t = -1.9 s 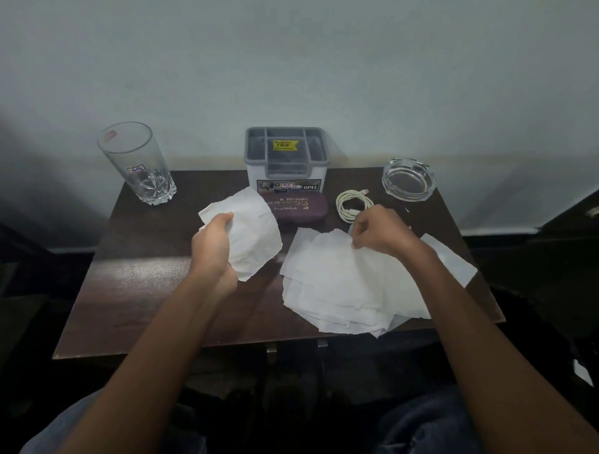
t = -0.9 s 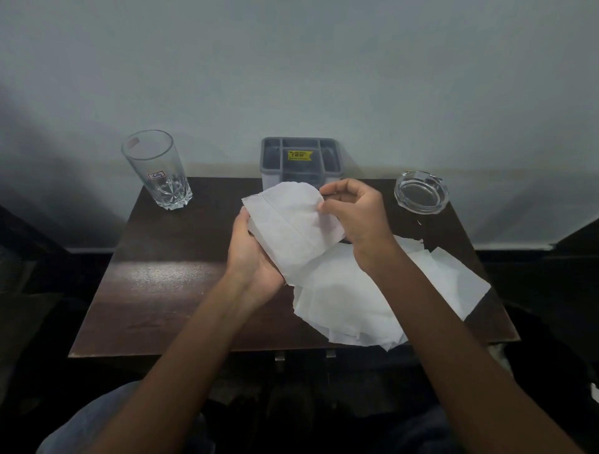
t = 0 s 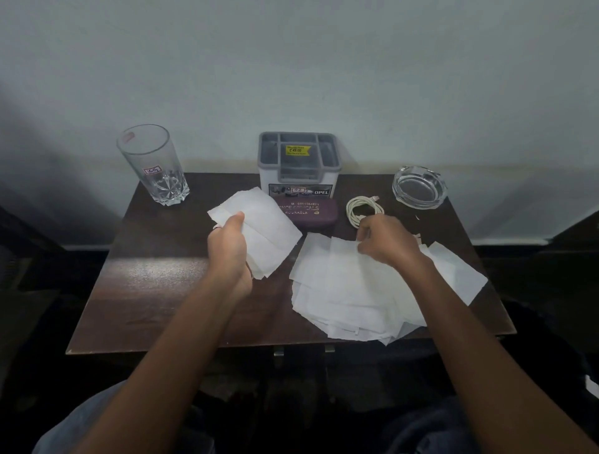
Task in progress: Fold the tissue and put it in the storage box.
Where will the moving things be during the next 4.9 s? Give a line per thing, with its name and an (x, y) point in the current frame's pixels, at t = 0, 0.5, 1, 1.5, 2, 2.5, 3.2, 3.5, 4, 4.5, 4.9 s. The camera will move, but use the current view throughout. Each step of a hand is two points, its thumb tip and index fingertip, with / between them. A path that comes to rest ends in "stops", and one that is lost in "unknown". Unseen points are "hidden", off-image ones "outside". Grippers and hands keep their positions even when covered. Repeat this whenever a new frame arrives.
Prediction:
stack of white tissues: (260, 230) (266, 229) (326, 250) (325, 250) (335, 267) (318, 207) (318, 217) (308, 210) (351, 129) (332, 147) (335, 147)
left hand: (243, 211)/(248, 212) (251, 210)/(258, 211) (296, 207)/(331, 217) (323, 242)/(329, 233) (333, 264)/(338, 226) (304, 223)/(299, 215) (289, 216)/(294, 214) (286, 224)/(286, 211) (258, 217)/(268, 208) (261, 220)/(273, 209) (263, 222)/(276, 212)
right hand: (366, 240)/(356, 240) (358, 236)/(361, 224) (322, 218)/(316, 198) (318, 215)/(308, 202) (334, 255)/(309, 214) (336, 207)/(338, 179) (357, 198)/(341, 190) (334, 208)/(333, 191) (379, 121)/(381, 100) (340, 153)/(352, 131) (350, 235)/(346, 231)

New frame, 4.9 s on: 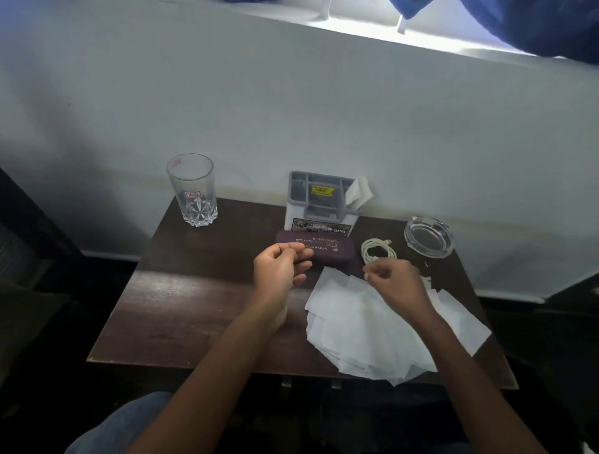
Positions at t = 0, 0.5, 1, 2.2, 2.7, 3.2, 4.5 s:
stack of white tissues: hidden (346, 305) (344, 262) (306, 270) (332, 271) (330, 274) (340, 261)
left hand: (291, 254)/(304, 247) (294, 258)/(307, 250) (305, 225)/(340, 239) (299, 249)/(306, 251) (319, 247)/(335, 249) (323, 256)/(333, 258) (319, 246)/(331, 247)
right hand: (366, 275)/(362, 271) (349, 275)/(342, 278) (353, 239)/(357, 241) (388, 286)/(392, 277) (349, 252)/(359, 237) (345, 245)/(348, 232) (360, 231)/(371, 216)

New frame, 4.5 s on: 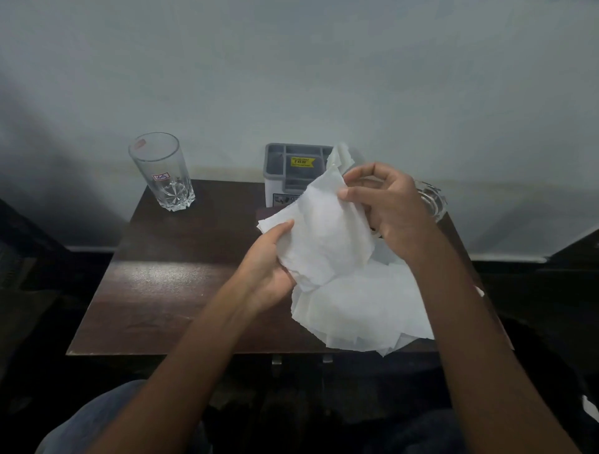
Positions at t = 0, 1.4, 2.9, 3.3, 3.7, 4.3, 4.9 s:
stack of white tissues: (318, 234) (297, 237) (295, 226) (319, 245) (331, 290) (326, 222) (324, 220)
left hand: (296, 221)/(311, 220) (288, 222)/(294, 218) (286, 214)/(296, 210) (311, 231)/(323, 231) (328, 269)/(342, 266) (304, 234)/(306, 222) (284, 227)/(301, 209)
right hand: (335, 199)/(346, 182) (408, 231)/(411, 229) (321, 219)/(331, 211) (352, 193)/(358, 181) (331, 258)/(309, 227) (349, 210)/(350, 189) (356, 201)/(351, 195)

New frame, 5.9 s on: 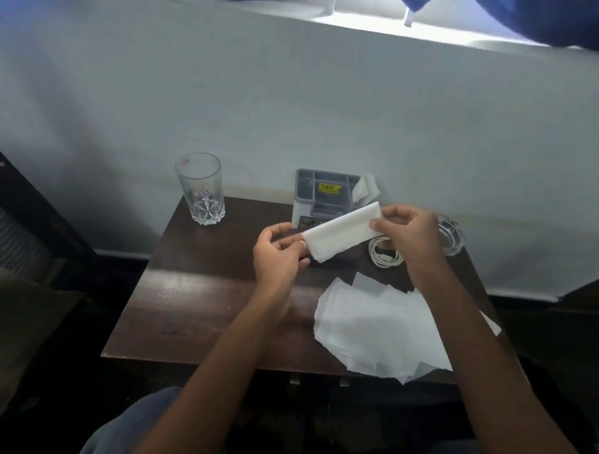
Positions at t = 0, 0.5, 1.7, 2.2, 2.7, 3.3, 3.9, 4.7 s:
stack of white tissues: (343, 231) (337, 160) (334, 169) stops
stack of white tissues: hidden hidden (474, 320) (488, 303) (448, 286) (365, 271) (370, 268) (387, 275)
left hand: (302, 242)/(292, 225) (295, 242)/(301, 230) (323, 257)/(335, 250) (387, 274)/(399, 270) (437, 296)/(427, 255) (358, 251)/(359, 253) (364, 249)/(366, 253) (381, 255)/(386, 258)
right hand: (372, 223)/(372, 215) (357, 134)/(345, 128) (470, 297)/(466, 294) (489, 288)/(495, 286) (448, 274)/(449, 268) (442, 308)/(438, 303) (450, 297)/(456, 290) (445, 300)/(444, 288)

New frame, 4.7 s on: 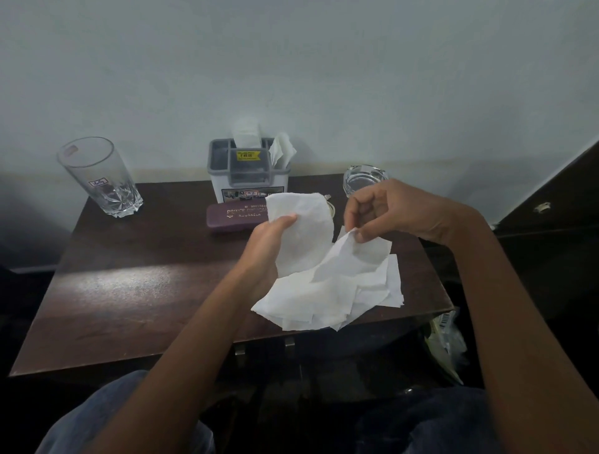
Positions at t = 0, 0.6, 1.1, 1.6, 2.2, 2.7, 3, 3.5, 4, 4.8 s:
stack of white tissues: (302, 231) (321, 248) (291, 239) (292, 235) (307, 240) (294, 241) (244, 233) (231, 231) (256, 225) (252, 213)
left hand: (297, 213)/(304, 216) (297, 201)/(335, 231) (281, 223)/(286, 226) (277, 209)/(292, 216) (282, 204)/(310, 214) (288, 224)/(294, 228) (238, 215)/(239, 214) (223, 212)/(226, 213) (255, 214)/(263, 209) (238, 197)/(251, 199)
right hand: (355, 244)/(350, 233) (331, 223)/(320, 200) (378, 237)/(375, 233) (374, 218)/(366, 213) (325, 211)/(320, 199) (323, 205)/(318, 196) (328, 243)/(321, 244) (315, 266)/(315, 259) (288, 205)/(302, 192) (274, 210)/(281, 207)

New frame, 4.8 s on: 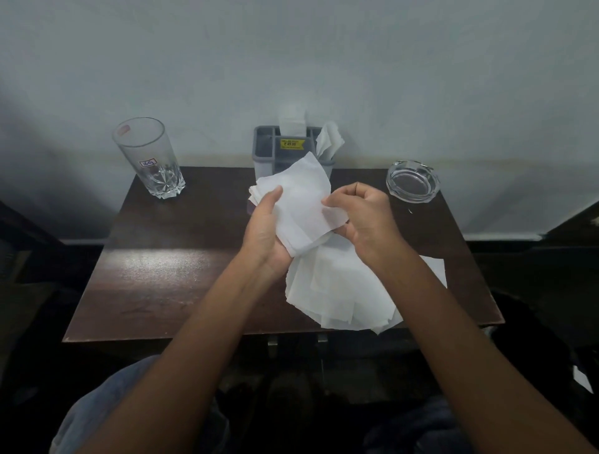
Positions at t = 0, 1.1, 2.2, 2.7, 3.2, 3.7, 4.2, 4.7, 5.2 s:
stack of white tissues: (299, 204) (277, 207) (301, 215) (313, 223) (338, 248) (333, 199) (334, 209) (327, 214) (312, 203)
left hand: (286, 186)/(296, 189) (259, 190)/(267, 192) (286, 198)/(294, 199) (300, 203)/(309, 205) (328, 212)/(344, 224) (309, 217)/(305, 198) (289, 206)/(313, 207) (296, 215)/(306, 194) (282, 210)/(291, 184)
right hand: (321, 202)/(330, 199) (344, 237)/(342, 238) (366, 218)/(356, 209) (357, 193)/(345, 185) (348, 230)/(331, 202) (354, 196)/(355, 173) (364, 197)/(372, 183) (352, 204)/(349, 197) (327, 182)/(330, 183)

